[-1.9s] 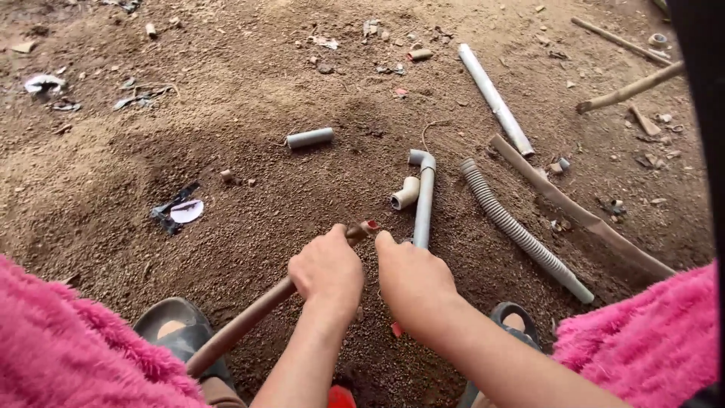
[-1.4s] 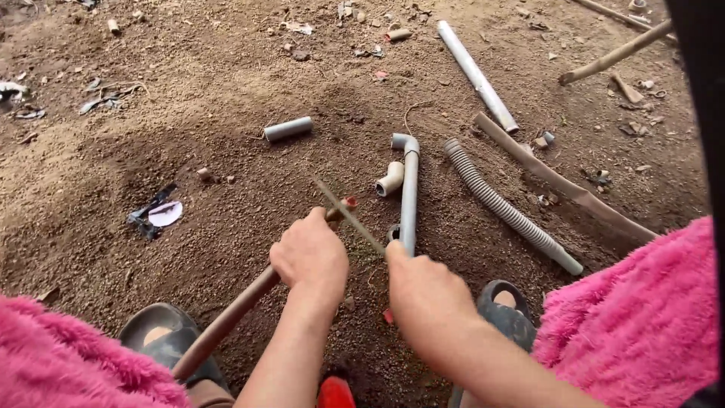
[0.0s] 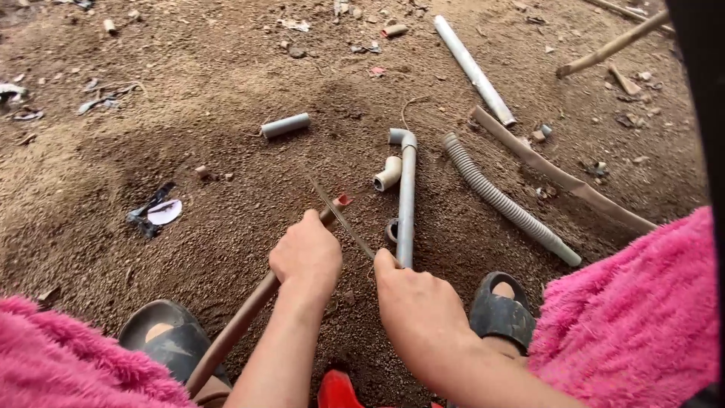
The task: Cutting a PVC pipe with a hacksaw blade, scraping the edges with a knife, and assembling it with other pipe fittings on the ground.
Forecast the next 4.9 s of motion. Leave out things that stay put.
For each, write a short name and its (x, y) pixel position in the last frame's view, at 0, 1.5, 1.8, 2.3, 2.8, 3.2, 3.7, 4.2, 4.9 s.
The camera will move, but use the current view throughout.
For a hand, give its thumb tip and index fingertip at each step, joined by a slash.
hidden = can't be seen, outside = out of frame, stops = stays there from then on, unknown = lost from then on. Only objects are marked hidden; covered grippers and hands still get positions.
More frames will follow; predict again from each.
brown pipe with red inside: (265, 290) (284, 294) (250, 278) (255, 290) (308, 220) (299, 206) (323, 212) (273, 293) (303, 216)
hacksaw blade with taped handle: (355, 235) (353, 213) (393, 212) (366, 200) (351, 179) (335, 190) (342, 204) (351, 186) (338, 223)
left hand: (318, 226)/(321, 237) (340, 235)/(340, 239) (305, 210)/(297, 216) (325, 222)/(314, 226) (305, 197)/(316, 244) (274, 199)/(293, 229) (305, 203)/(318, 235) (309, 201)/(322, 239) (275, 205)/(300, 242)
right hand: (398, 292)/(394, 281) (389, 259)/(385, 251) (414, 269)/(417, 253) (389, 235)/(382, 237) (366, 216)/(356, 238) (391, 278)/(378, 253) (379, 272)/(372, 244) (381, 237)/(376, 227) (384, 294)/(373, 261)

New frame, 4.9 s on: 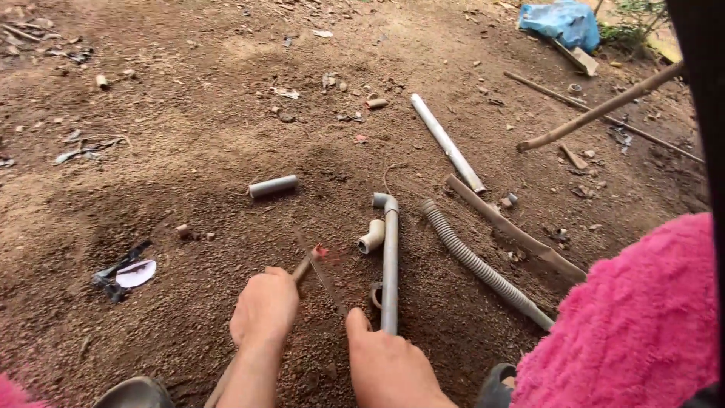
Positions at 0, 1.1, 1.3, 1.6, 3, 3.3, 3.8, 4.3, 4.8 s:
brown pipe with red inside: (294, 279) (242, 366) (237, 368) (242, 367) (239, 368) (238, 366) (242, 366) (241, 370) (254, 371)
hacksaw blade with taped handle: (331, 288) (335, 291) (356, 307) (361, 262) (350, 306) (344, 299) (330, 274) (327, 276) (339, 274)
left hand: (267, 267)/(289, 305) (278, 265)/(301, 307) (270, 265)/(292, 308) (279, 264)/(296, 307) (276, 268)/(293, 314) (269, 268)/(288, 315) (275, 274)/(292, 321) (270, 276)/(289, 321) (291, 279)/(304, 325)
right hand: (376, 366)/(365, 329) (375, 353)/(370, 339) (388, 383)/(391, 356) (392, 334)/(393, 331) (390, 387)/(388, 349) (391, 379)/(387, 356) (381, 351)/(371, 332) (378, 345)/(369, 334) (383, 338)/(378, 328)

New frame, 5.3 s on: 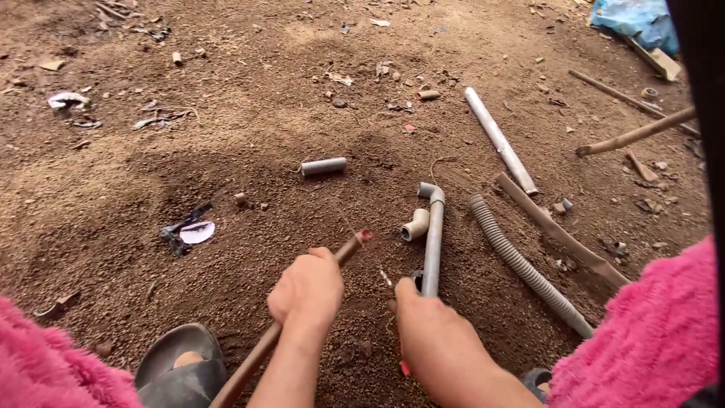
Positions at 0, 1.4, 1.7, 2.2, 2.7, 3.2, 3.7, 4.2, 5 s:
brown pipe with red inside: (274, 331) (281, 330) (296, 334) (286, 331) (251, 323) (248, 335) (324, 244) (318, 246) (325, 258)
hacksaw blade with taped handle: (372, 255) (380, 255) (378, 234) (376, 243) (416, 270) (397, 233) (388, 246) (376, 248) (368, 234)
left hand: (310, 245)/(323, 290) (321, 240)/(334, 286) (342, 248)/(346, 294) (340, 248)/(347, 294) (283, 222)/(305, 268) (302, 225)/(326, 267) (307, 231)/(331, 271) (296, 230)/(318, 270) (303, 244)/(317, 280)
right hand: (397, 318)/(403, 316) (414, 328)/(415, 312) (410, 300)/(410, 298) (423, 296)/(424, 303) (428, 332)/(425, 321) (418, 284)/(407, 301) (409, 294)/(404, 328) (390, 294)/(392, 328) (378, 274)/(374, 308)

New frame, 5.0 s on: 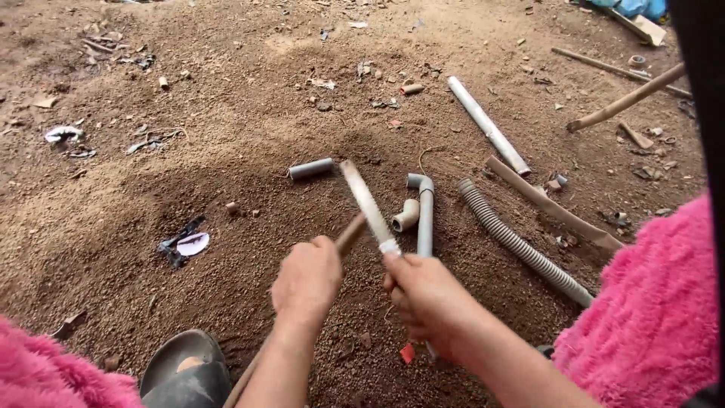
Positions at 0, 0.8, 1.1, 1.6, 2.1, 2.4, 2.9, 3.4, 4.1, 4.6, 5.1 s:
brown pipe with red inside: (338, 248) (268, 322) (250, 316) (241, 314) (253, 316) (255, 312) (258, 307) (258, 308) (284, 318) (262, 318) (283, 324)
hacksaw blade with taped handle: (375, 220) (384, 229) (391, 213) (380, 224) (388, 229) (407, 215) (393, 220) (385, 223) (394, 217) (377, 235) (395, 221)
left hand: (316, 236)/(333, 271) (330, 241)/(334, 280) (302, 230)/(309, 266) (309, 224)/(320, 262) (319, 236)/(331, 277) (321, 228)/(334, 267) (320, 220)/(332, 262) (305, 217)/(318, 256) (332, 232)/(339, 266) (307, 233)/(320, 270) (339, 243)/(345, 282)
right hand: (388, 259)/(386, 290) (391, 262)/(391, 291) (400, 252)/(395, 279) (398, 263)/(399, 294) (403, 261)/(399, 292) (422, 250)/(412, 278) (412, 252)/(407, 282) (410, 255)/(405, 291) (404, 252)/(400, 283) (392, 270)/(387, 309) (403, 251)/(398, 282)

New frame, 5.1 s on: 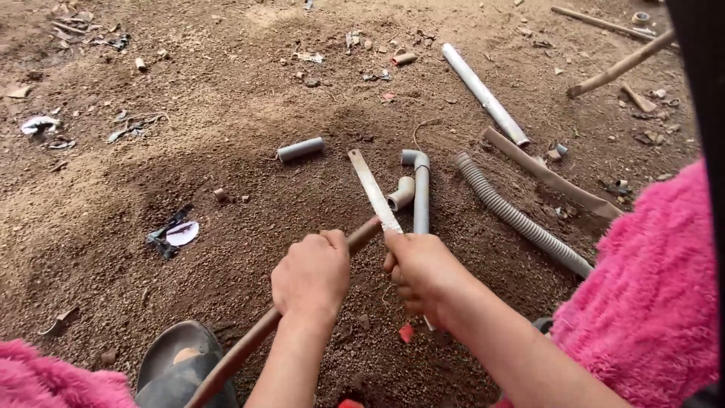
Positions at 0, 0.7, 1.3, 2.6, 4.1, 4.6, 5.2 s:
brown pipe with red inside: (272, 316) (270, 314) (269, 313) (240, 302) (217, 315) (250, 305) (267, 308)
hacksaw blade with taped handle: (381, 205) (389, 203) (383, 201) (356, 217) (353, 195) (369, 172) (383, 177)
left hand: (325, 231)/(334, 270) (329, 228)/(339, 272) (322, 224)/(330, 270) (283, 211)/(299, 253) (270, 202)/(293, 247) (303, 210)/(311, 244) (318, 219)/(323, 250)
right hand: (391, 235)/(386, 268) (398, 236)/(394, 273) (394, 243)/(389, 282) (365, 251)/(364, 291) (375, 229)/(367, 266) (389, 207)/(375, 246) (398, 206)/(384, 240)

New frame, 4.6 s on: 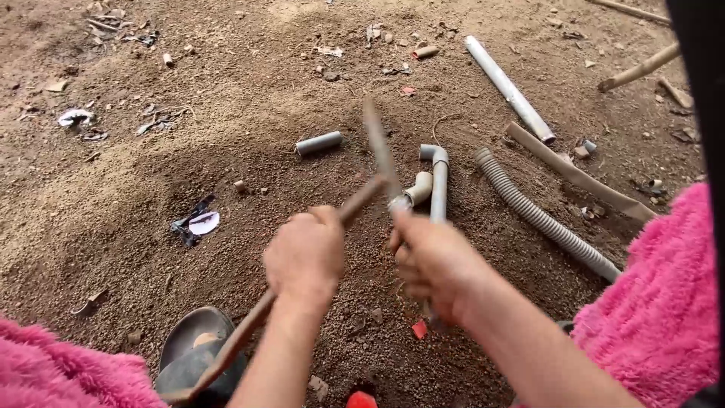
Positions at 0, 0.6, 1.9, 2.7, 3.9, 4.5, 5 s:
brown pipe with red inside: (268, 299) (286, 302) (264, 302) (342, 260) (384, 233) (315, 328) (306, 319)
hacksaw blade with taped handle: (387, 170) (401, 174) (355, 193) (445, 155) (437, 128) (391, 217) (361, 179)
left hand: (321, 207)/(329, 241) (336, 216)/(340, 247) (282, 199)/(303, 241) (375, 202)/(380, 236) (414, 242)/(400, 246) (405, 280)/(395, 289) (381, 270)/(377, 283)
right hand: (407, 205)/(392, 244) (416, 204)/(401, 238) (378, 225)/(390, 242) (424, 167)/(420, 191) (415, 207)/(424, 215) (408, 246)/(441, 265) (390, 233)/(396, 253)

